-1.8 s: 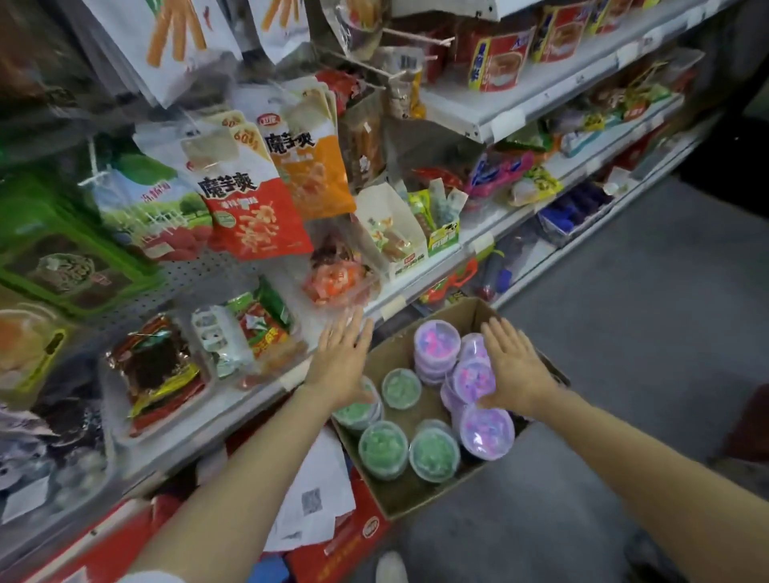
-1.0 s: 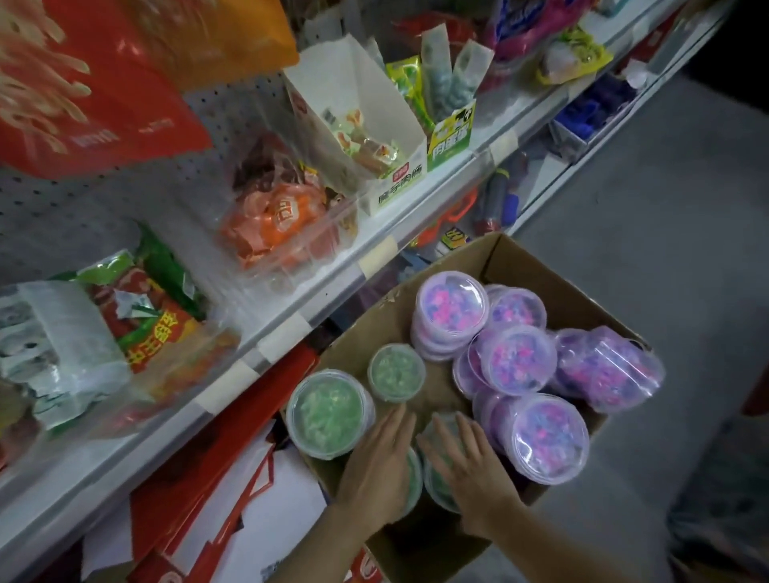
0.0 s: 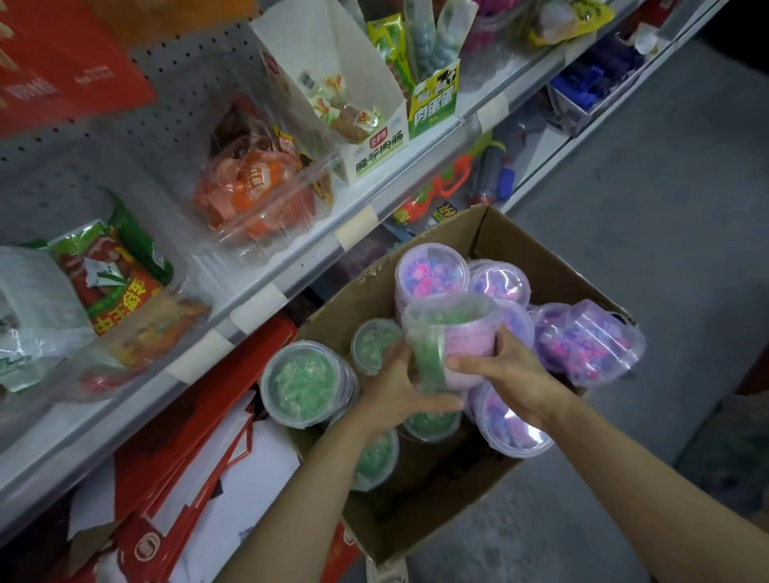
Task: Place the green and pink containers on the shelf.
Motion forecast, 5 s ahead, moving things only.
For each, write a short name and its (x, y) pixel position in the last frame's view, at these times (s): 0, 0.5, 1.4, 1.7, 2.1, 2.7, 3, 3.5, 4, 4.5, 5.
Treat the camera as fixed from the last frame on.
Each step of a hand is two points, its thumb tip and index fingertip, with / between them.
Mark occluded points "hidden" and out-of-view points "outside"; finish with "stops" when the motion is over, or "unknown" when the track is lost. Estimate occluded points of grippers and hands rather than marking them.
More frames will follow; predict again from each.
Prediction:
green and pink plastic tub: (452, 341) (485, 368) hidden hidden hidden hidden hidden hidden outside outside outside
left hand: (461, 401)/(435, 336) (376, 479)/(386, 398) unknown
right hand: (444, 368)/(447, 325) (490, 398)/(484, 345) unknown

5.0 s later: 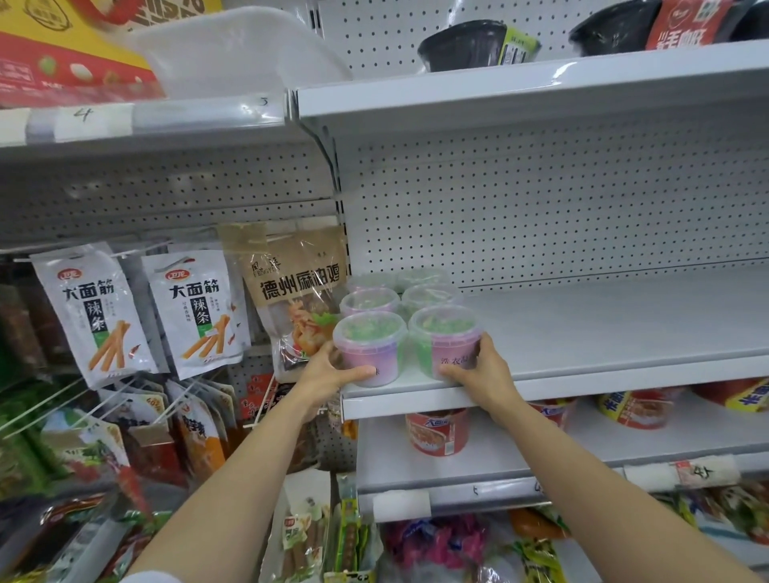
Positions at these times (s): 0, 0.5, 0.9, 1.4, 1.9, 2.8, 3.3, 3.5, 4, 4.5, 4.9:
left hand: (378, 373)/(352, 340) (374, 366)/(328, 306) (356, 356)/(350, 253) (253, 376)/(281, 250) (130, 472)/(188, 328) outside outside outside outside outside outside
right hand: (437, 366)/(461, 338) (452, 345)/(499, 304) (423, 315)/(462, 240) (348, 386)/(410, 268) (175, 534)/(286, 370) outside outside outside outside outside outside

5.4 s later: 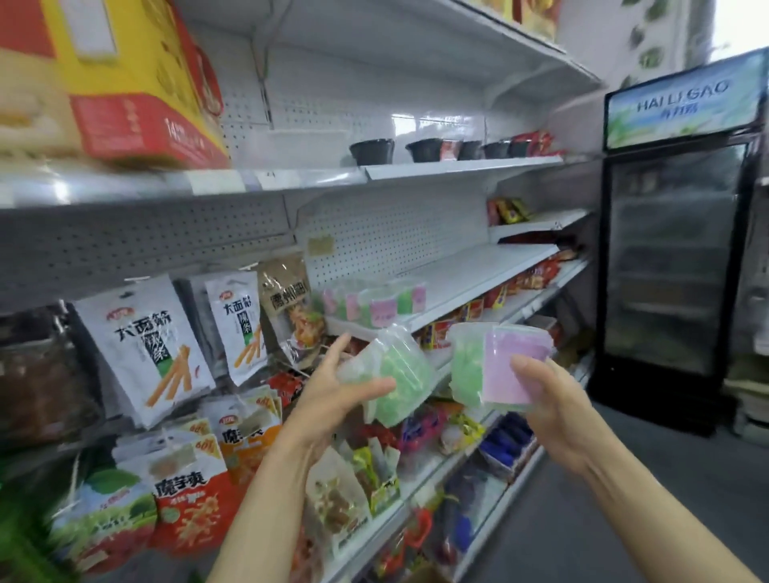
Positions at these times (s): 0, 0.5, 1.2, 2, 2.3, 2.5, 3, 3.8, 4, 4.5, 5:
green and pink plastic tub: (389, 375) (469, 314) (458, 274) (514, 238) (524, 234) (512, 236) (467, 241) (454, 241) (453, 246) (444, 246) (412, 259)
green and pink plastic tub: (500, 364) (570, 314) (539, 267) (573, 228) (581, 223) (566, 224) (511, 233) (498, 233) (492, 239) (477, 242) (448, 250)
left hand: (404, 385)/(366, 331) (475, 363)/(429, 273) (446, 274)/(446, 269) (518, 230)/(501, 236) (519, 226)/(515, 232) (512, 222)/(501, 234) (478, 237)/(456, 238) (467, 234)/(435, 238) (467, 240)/(432, 242) (457, 240)/(422, 240) (422, 252)/(392, 248)
right hand: (507, 369)/(489, 350) (601, 304)/(553, 297) (553, 256)/(524, 259) (589, 220)/(560, 222) (596, 212)/(569, 214) (579, 216)/(556, 216) (520, 226)/(504, 226) (508, 232)/(489, 228) (502, 239)/(482, 235) (488, 241)/(467, 239) (454, 248)/(442, 245)

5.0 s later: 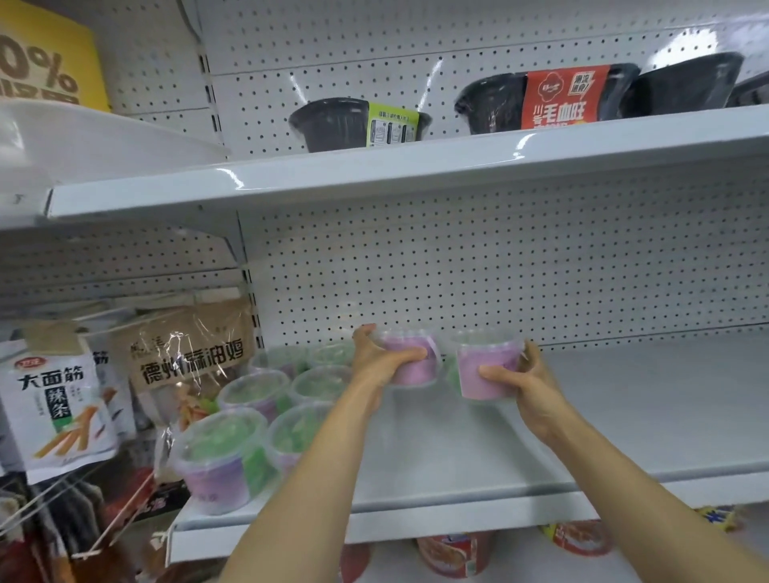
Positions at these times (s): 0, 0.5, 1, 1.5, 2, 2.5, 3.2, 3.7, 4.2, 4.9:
green and pink plastic tub: (406, 358) (407, 372) (406, 372) (396, 365) stops
green and pink plastic tub: (485, 365) (470, 370) (462, 369) (454, 363) stops
left hand: (426, 351)/(378, 324) (427, 371)/(373, 352) (413, 376)/(408, 346) (374, 357)/(406, 343) (392, 366)/(401, 345) (390, 368)/(397, 343) (385, 365)/(386, 348) (376, 374)/(371, 300) (304, 424)/(314, 303) outside/(153, 402)
right hand: (479, 376)/(500, 344) (467, 388)/(484, 352) (454, 383)/(475, 352) (453, 381)/(466, 345) (456, 370)/(469, 330) (446, 366)/(452, 345) (442, 360)/(446, 338) (435, 357)/(445, 293) (393, 419)/(423, 310) outside/(258, 500)

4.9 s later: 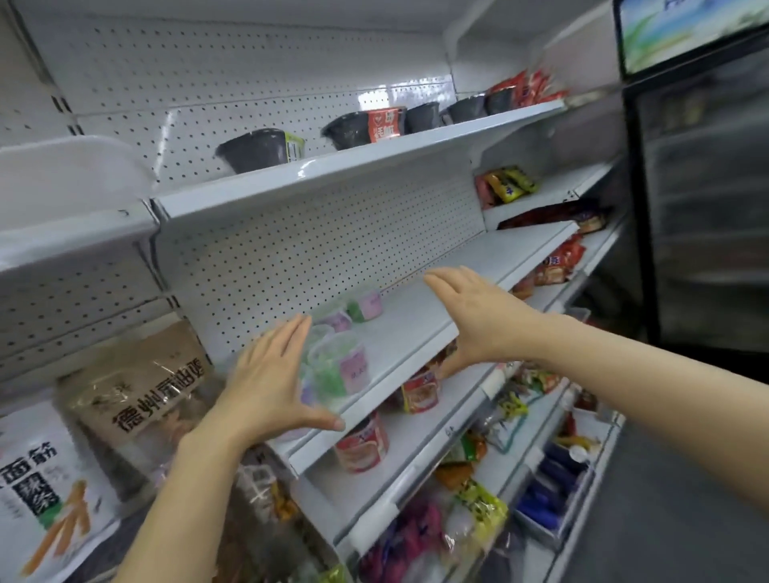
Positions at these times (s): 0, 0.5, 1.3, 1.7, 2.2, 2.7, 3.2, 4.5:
green and pink plastic tub: hidden outside outside outside outside outside outside (282, 469)
green and pink plastic tub: hidden outside outside outside outside outside outside (366, 480)
left hand: (353, 423)/(309, 308) outside/(241, 430) outside outside outside outside outside (260, 498)/(288, 439)
right hand: (430, 378)/(424, 273) (492, 582)/(483, 414) outside outside outside outside outside outside/(402, 401)

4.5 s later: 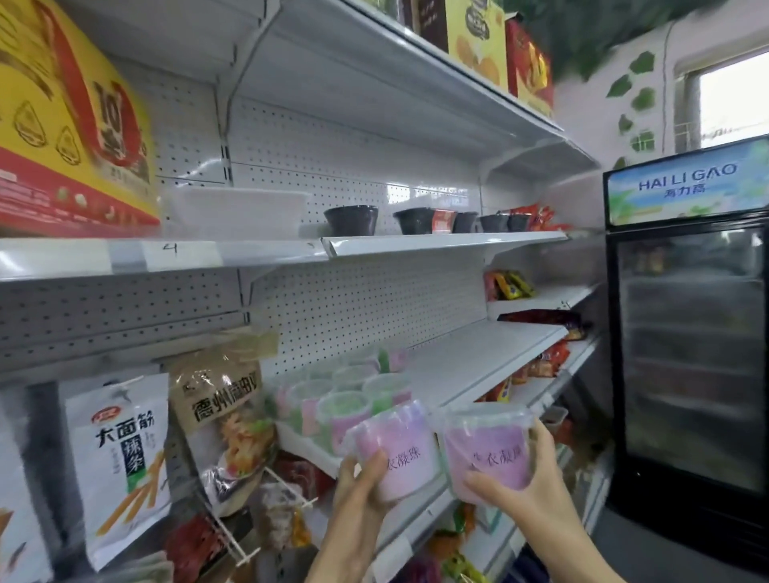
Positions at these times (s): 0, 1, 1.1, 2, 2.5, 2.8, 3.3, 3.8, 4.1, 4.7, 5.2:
green and pink plastic tub: (394, 451) (433, 338) (437, 340) (412, 365) (396, 368) (391, 370) (390, 370) (393, 368) stops
green and pink plastic tub: (485, 451) (483, 333) (483, 336) (436, 362) (416, 364) stops
left hand: (399, 459)/(382, 437) (449, 336)/(414, 331) (453, 336)/(418, 333) (422, 363)/(384, 357) (401, 370)/(368, 365) (397, 381)/(365, 365) (396, 378)/(364, 363) (398, 378)/(369, 362) stops
right hand: (464, 491)/(507, 405) (491, 338)/(488, 312) (494, 339)/(488, 315) (447, 365)/(444, 341) (427, 370)/(426, 345) (423, 368)/(421, 346) (420, 369)/(421, 344) (423, 370)/(420, 337) (420, 366)/(423, 339) (416, 366)/(422, 342) (421, 363)/(417, 351)

